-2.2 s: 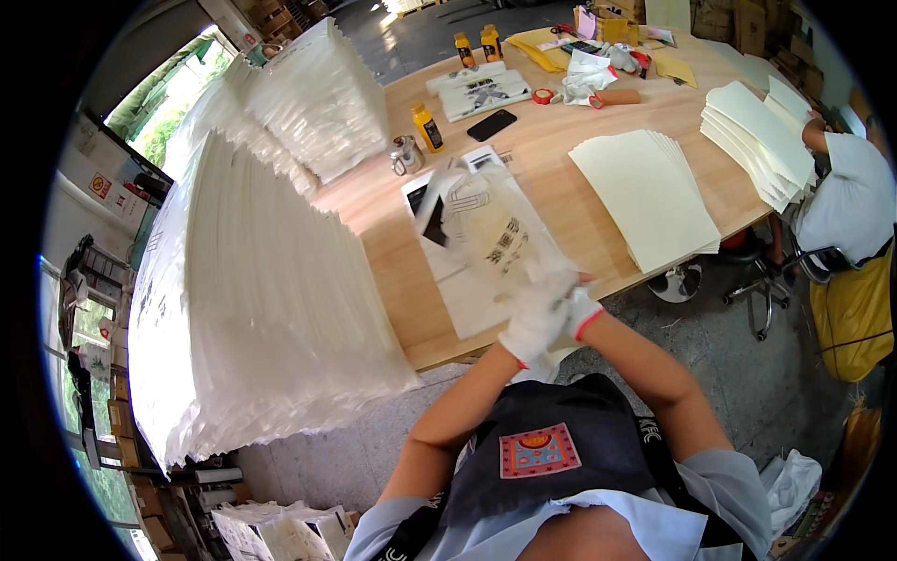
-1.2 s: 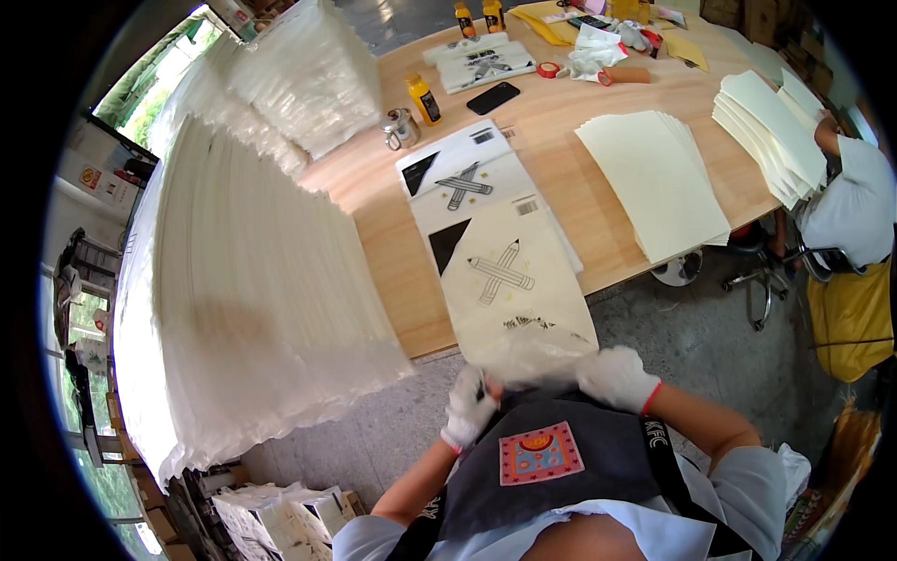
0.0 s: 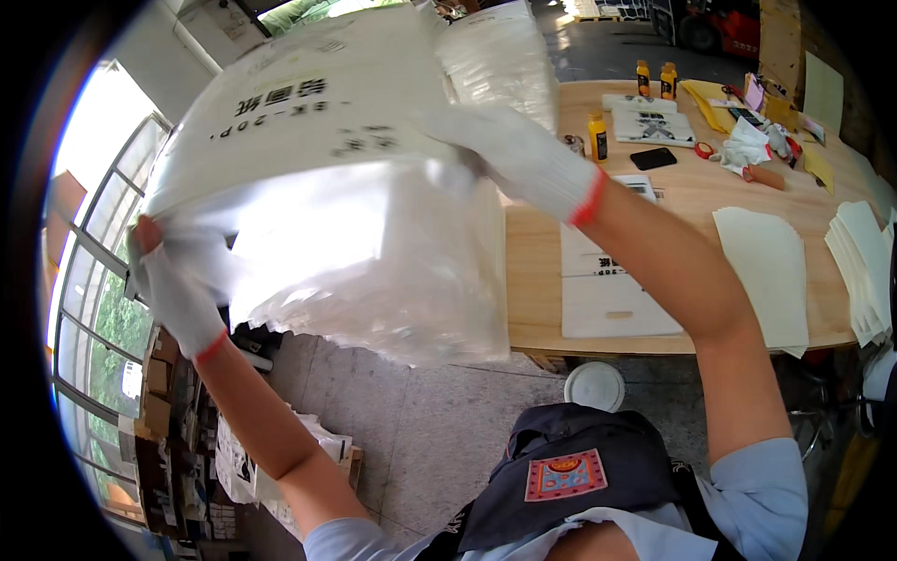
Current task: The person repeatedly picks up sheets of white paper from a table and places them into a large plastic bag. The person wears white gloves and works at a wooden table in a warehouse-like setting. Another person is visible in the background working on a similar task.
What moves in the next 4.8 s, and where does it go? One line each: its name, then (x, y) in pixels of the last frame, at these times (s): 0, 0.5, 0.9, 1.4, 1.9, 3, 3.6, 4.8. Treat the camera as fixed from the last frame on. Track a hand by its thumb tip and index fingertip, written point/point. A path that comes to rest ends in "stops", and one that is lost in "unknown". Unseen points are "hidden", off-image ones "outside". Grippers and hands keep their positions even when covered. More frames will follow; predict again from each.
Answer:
clear printed plastic bag: (301, 112) (351, 154) stops
bundle of cream paper sheets: (301, 98) (351, 150) stops
clear printed plastic bag: (614, 273) (614, 273) (645, 247) (659, 249) (712, 278) (682, 266) (662, 266) (631, 274)
bundle of cream paper sheets: (761, 278) (761, 278) (761, 278) (761, 278) (761, 278) (715, 339) (697, 302) (630, 329)
left hand: (176, 228)/(174, 211) (474, 355)/(462, 341) (625, 316)/(623, 313) (628, 253)/(630, 252) (691, 350)/(712, 343) (673, 327)/(675, 329) (628, 222)/(636, 215) (599, 353)/(607, 347)
right hand: (457, 130)/(450, 159) (572, 319)/(571, 338) (641, 388)/(634, 399) (642, 284)/(646, 284) (664, 304)/(671, 297) (736, 366)/(734, 359) (714, 368)/(721, 364) (683, 338)/(691, 333)

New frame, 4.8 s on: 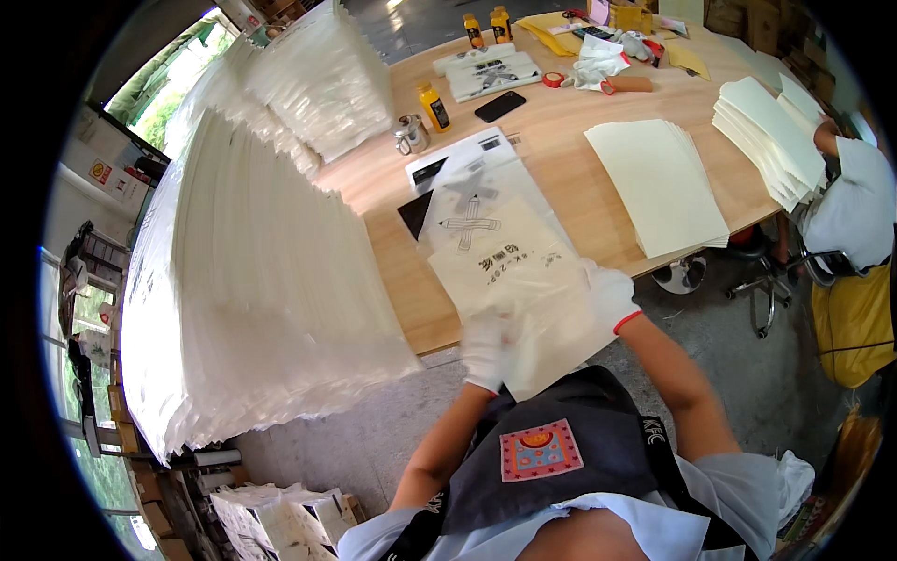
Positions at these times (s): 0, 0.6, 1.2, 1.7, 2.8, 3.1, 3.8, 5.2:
clear printed plastic bag: (491, 245) (496, 256) (515, 279) (509, 274) (149, 281) stops
bundle of cream paper sheets: (519, 295) (515, 308) (514, 268) (505, 260) (150, 275) stops
clear printed plastic bag: (451, 161) (451, 161) (451, 161) (451, 161) (451, 161) (487, 224) (495, 221) (581, 205)
left hand: (499, 331)/(503, 323) (457, 344)/(458, 349) (483, 386)/(475, 386) (483, 331)/(481, 337) (448, 355)/(444, 350) (512, 281)/(503, 277) (504, 259)/(505, 264) (589, 311)/(607, 295)
right hand: (580, 277)/(587, 268) (592, 319)/(601, 320) (608, 353)/(617, 353) (578, 317)/(568, 315) (490, 368)/(505, 359) (543, 361)/(554, 361) (515, 256)/(503, 259) (526, 273)/(530, 264)

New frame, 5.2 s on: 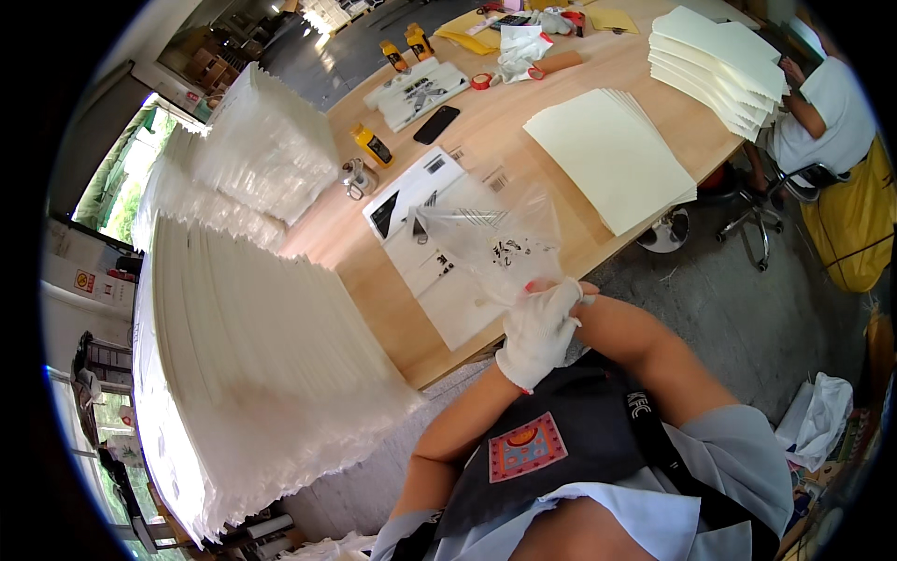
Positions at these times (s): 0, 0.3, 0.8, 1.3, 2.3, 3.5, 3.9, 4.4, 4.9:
clear printed plastic bag: (493, 238) (509, 232) (478, 243) (470, 236) (452, 279) (478, 279) (498, 314) (500, 296) (409, 286)
bundle of cream paper sheets: (607, 158) (607, 158) (607, 158) (615, 157) (572, 237) (498, 297) (501, 313) (495, 283) (401, 273)
left hand: (566, 313)/(579, 293) (517, 281)/(528, 260) (542, 298)/(545, 277) (554, 275)/(557, 265) (501, 275)/(493, 243) (547, 358)/(549, 350) (487, 412)/(477, 419) (489, 416)/(481, 410) (441, 383)/(427, 388)
right hand: (502, 286)/(504, 275) (520, 291)/(517, 283) (538, 283)/(533, 272) (627, 227)/(624, 218) (599, 278)/(600, 266) (573, 301)/(573, 281) (610, 365)/(615, 359) (621, 356)/(627, 355) (505, 330)/(486, 341)

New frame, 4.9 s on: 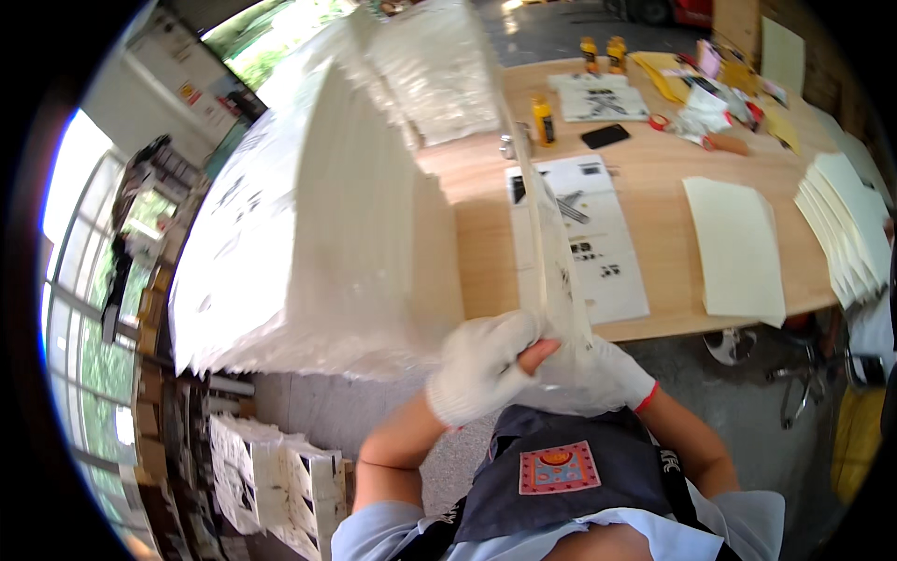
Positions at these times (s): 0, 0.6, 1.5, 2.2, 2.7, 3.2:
clear printed plastic bag: (547, 252) (247, 222) (239, 195) stops
bundle of cream paper sheets: (544, 238) (248, 209) (241, 189) stops
clear printed plastic bag: (589, 238) (589, 238) (595, 243) (608, 259) (680, 293) (640, 246)
left hand: (547, 347)/(529, 346) (179, 302)/(185, 298) (580, 299)/(578, 298) (576, 228)/(580, 219) (671, 382)/(695, 377) (611, 302)/(618, 296)
right hand: (585, 339)/(562, 339) (289, 188)/(344, 195) (592, 382)/(593, 388) (611, 308)/(619, 304) (603, 299)/(607, 293) (707, 315)/(706, 306)

